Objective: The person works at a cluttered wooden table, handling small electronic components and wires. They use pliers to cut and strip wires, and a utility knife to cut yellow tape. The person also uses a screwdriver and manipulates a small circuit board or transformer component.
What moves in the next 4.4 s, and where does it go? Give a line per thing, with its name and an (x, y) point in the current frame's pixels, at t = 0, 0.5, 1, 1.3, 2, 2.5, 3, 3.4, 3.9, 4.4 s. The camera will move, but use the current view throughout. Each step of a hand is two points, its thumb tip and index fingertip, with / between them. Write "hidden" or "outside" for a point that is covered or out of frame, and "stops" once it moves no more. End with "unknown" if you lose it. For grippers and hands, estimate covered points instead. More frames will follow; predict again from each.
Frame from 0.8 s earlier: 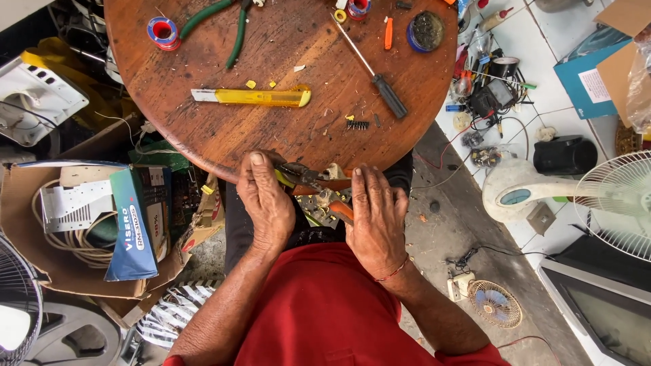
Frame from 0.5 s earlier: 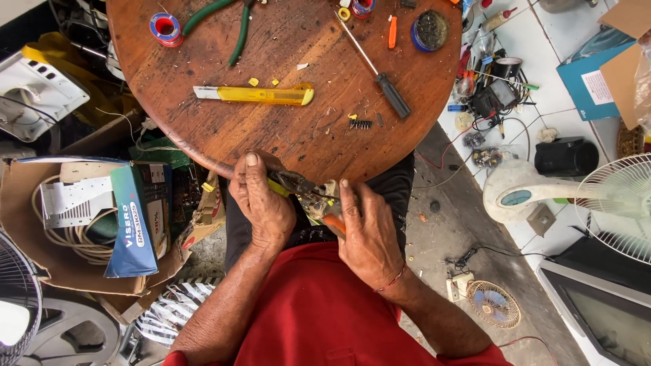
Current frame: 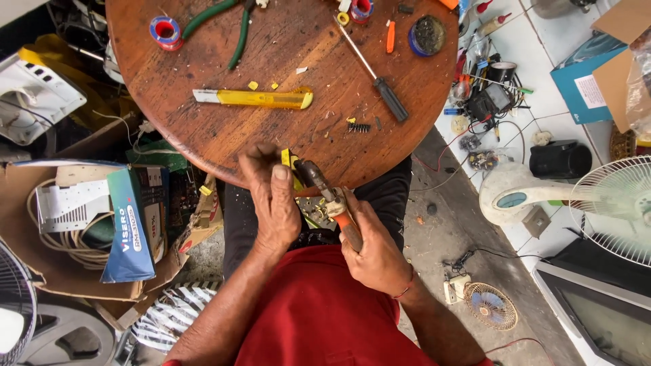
orange-handled pliers: (334, 206) (323, 222) (322, 228) (325, 213) (325, 237) (318, 229) (317, 227) (316, 226) (326, 238) (377, 175)
small black and yellow transformer: (291, 169) (294, 177) (291, 182) (295, 171) (298, 192) (291, 183) (300, 171) (305, 176) (305, 189) (283, 163)
left hand: (281, 167)/(274, 148) (266, 157)/(314, 163) (276, 162)/(312, 170) (281, 151)/(311, 146) (305, 177)/(309, 185) (291, 164)/(297, 173) (292, 152)/(312, 160) (277, 124)/(320, 154) (303, 146)/(321, 169) (256, 133)/(285, 129)
right hand: (344, 233)/(342, 185) (329, 252)/(318, 231) (327, 283)/(321, 263) (328, 261)/(321, 246) (331, 285)/(323, 273) (335, 293)/(294, 245) (333, 295)/(291, 248) (313, 277)/(304, 254) (346, 309)/(300, 277) (370, 221)/(363, 189)

